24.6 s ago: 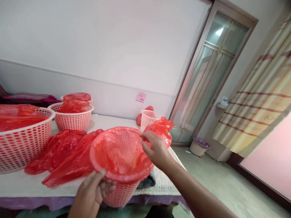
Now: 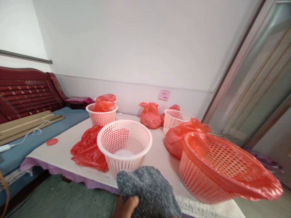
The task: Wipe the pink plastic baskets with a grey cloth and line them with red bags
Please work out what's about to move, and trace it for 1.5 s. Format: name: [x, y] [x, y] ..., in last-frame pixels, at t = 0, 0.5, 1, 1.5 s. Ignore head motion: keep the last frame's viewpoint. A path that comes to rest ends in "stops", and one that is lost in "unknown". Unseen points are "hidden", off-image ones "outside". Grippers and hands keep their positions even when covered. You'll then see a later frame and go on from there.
pale pink plastic basket: [125, 150] [125, 150] [142, 159] [147, 168]

